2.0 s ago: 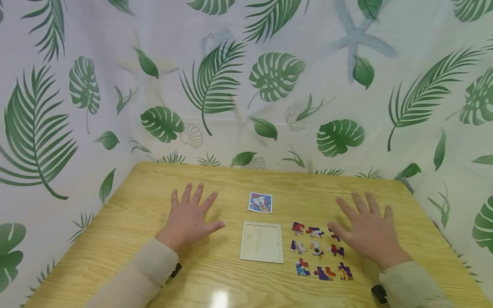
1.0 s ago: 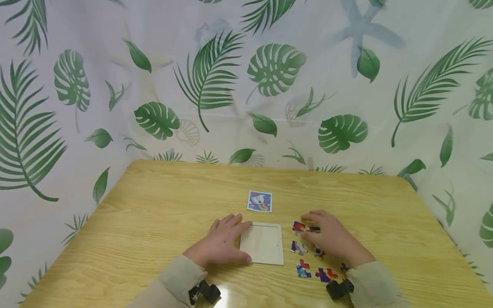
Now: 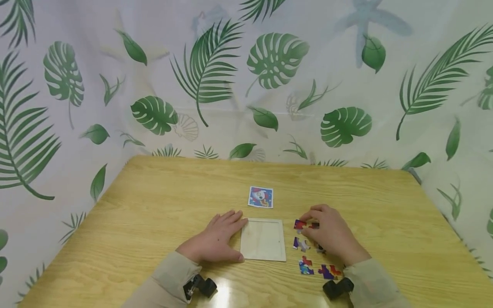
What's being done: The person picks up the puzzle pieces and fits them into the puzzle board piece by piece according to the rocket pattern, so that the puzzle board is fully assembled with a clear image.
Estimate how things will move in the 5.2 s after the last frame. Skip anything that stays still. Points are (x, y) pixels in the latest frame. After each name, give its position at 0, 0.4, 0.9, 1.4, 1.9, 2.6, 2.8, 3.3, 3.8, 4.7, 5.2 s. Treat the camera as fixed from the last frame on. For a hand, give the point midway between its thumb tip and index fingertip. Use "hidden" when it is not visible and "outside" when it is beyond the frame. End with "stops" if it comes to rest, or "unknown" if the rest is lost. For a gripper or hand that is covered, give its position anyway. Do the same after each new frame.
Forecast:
red and purple corner puzzle piece: (300, 225) (300, 224) (297, 225) (275, 226) (253, 228) stops
right hand: (304, 219) (304, 218) (301, 219) (281, 221) (262, 222) (266, 226) (265, 227) (265, 225) (272, 218) (317, 214) (321, 220)

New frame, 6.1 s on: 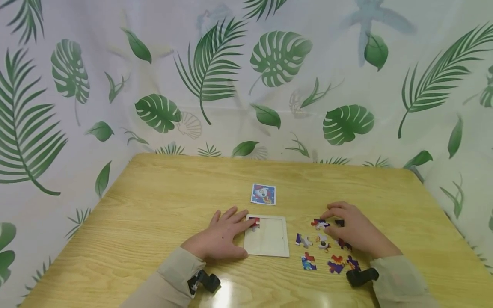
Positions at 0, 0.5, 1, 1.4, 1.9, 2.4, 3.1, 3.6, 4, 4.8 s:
purple, red and white edge puzzle piece: (320, 223) (321, 222) (311, 221) (281, 220) (265, 222) stops
right hand: (323, 218) (324, 217) (316, 216) (288, 216) (274, 218) (273, 217) (274, 217) (274, 217) (275, 216) (311, 211)

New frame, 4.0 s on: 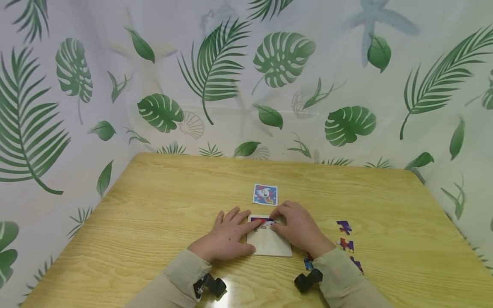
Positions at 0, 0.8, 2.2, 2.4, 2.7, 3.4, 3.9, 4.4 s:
dark purple corner puzzle piece: (344, 227) hidden (344, 227) (343, 227) (344, 227) (321, 224) (290, 224) (280, 224)
right hand: (277, 217) (313, 211) (343, 219) (343, 219) (343, 220) (323, 217) (295, 216) (286, 217)

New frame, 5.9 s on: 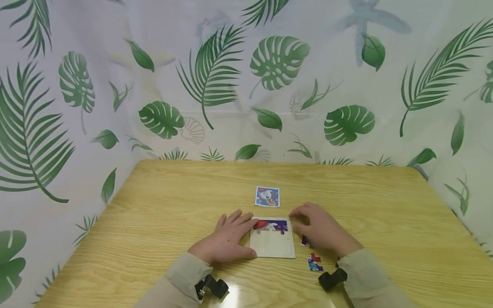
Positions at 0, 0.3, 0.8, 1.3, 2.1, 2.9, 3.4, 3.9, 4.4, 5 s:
purple and white edge puzzle piece: (306, 241) (306, 241) (307, 241) (307, 237) (284, 231) (258, 234) stops
right hand: (295, 215) (307, 219) (312, 234) (311, 231) (292, 226) (268, 229) (269, 229) (269, 230) (270, 228) (278, 223)

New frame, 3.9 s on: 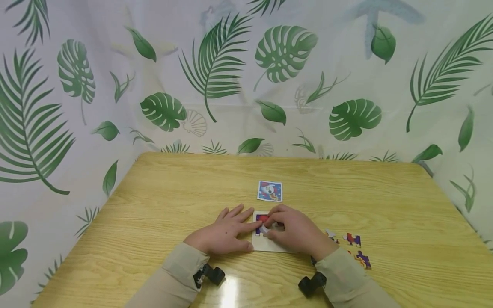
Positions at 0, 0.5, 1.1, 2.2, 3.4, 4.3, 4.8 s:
white puzzle piece with black spot: hidden hidden hidden (332, 238) (330, 236) (293, 226) (276, 227)
right hand: (272, 225) (273, 223) (281, 219) (332, 228) (333, 230) (300, 221) (285, 222)

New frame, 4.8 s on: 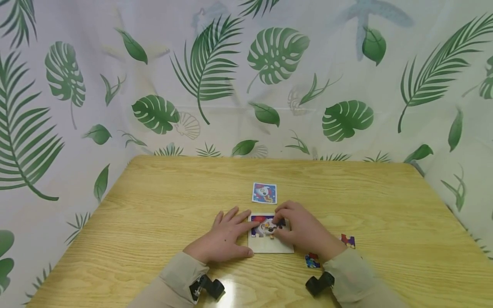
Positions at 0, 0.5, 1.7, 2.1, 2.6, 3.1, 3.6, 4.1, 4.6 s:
right hand: (280, 223) (278, 224) (276, 223) (276, 224) (277, 224) (277, 223) (303, 213) (338, 222) (345, 230)

